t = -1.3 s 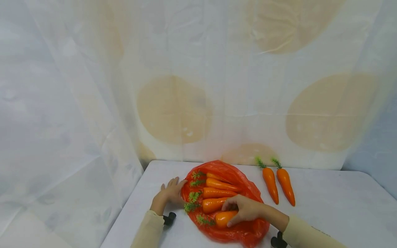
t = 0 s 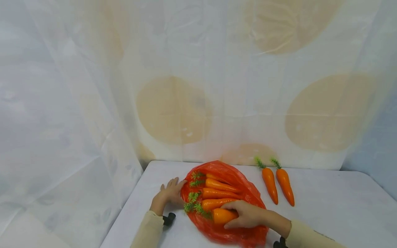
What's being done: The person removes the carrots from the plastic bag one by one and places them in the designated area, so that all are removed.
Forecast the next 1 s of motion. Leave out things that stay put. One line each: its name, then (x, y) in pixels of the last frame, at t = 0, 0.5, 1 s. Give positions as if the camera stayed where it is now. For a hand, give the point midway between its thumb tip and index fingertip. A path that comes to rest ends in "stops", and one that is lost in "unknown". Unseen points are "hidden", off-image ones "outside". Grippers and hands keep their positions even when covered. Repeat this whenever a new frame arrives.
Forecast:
orange carrot with green top: (229, 217) (226, 199) hidden
right hand: (221, 219) (220, 200) unknown

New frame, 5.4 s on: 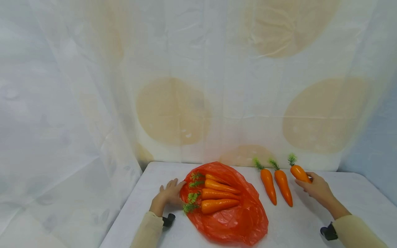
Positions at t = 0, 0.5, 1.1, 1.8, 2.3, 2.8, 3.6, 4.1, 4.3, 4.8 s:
orange carrot with green top: (301, 176) (298, 178) (298, 186) stops

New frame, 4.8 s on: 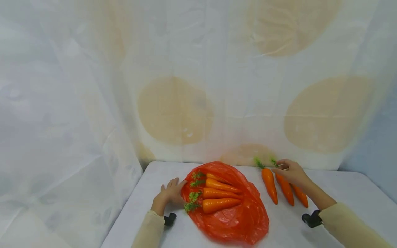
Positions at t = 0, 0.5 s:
right hand: (274, 167) (260, 170)

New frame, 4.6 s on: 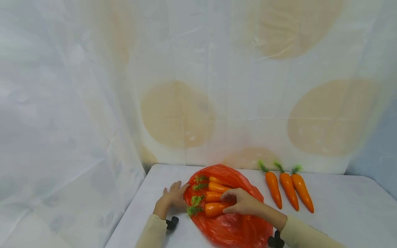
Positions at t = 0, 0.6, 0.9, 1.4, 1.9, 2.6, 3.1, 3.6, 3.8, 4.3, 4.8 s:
orange carrot with green top: (221, 209) (221, 215) (221, 215) (220, 214) (222, 210) (225, 197) (233, 188) (240, 182) (243, 180) (249, 172) (261, 168)
right hand: (222, 205) (223, 215) (222, 216) (222, 213) (224, 210) (228, 198) (236, 190) (243, 185) (246, 184) (251, 175) (262, 172)

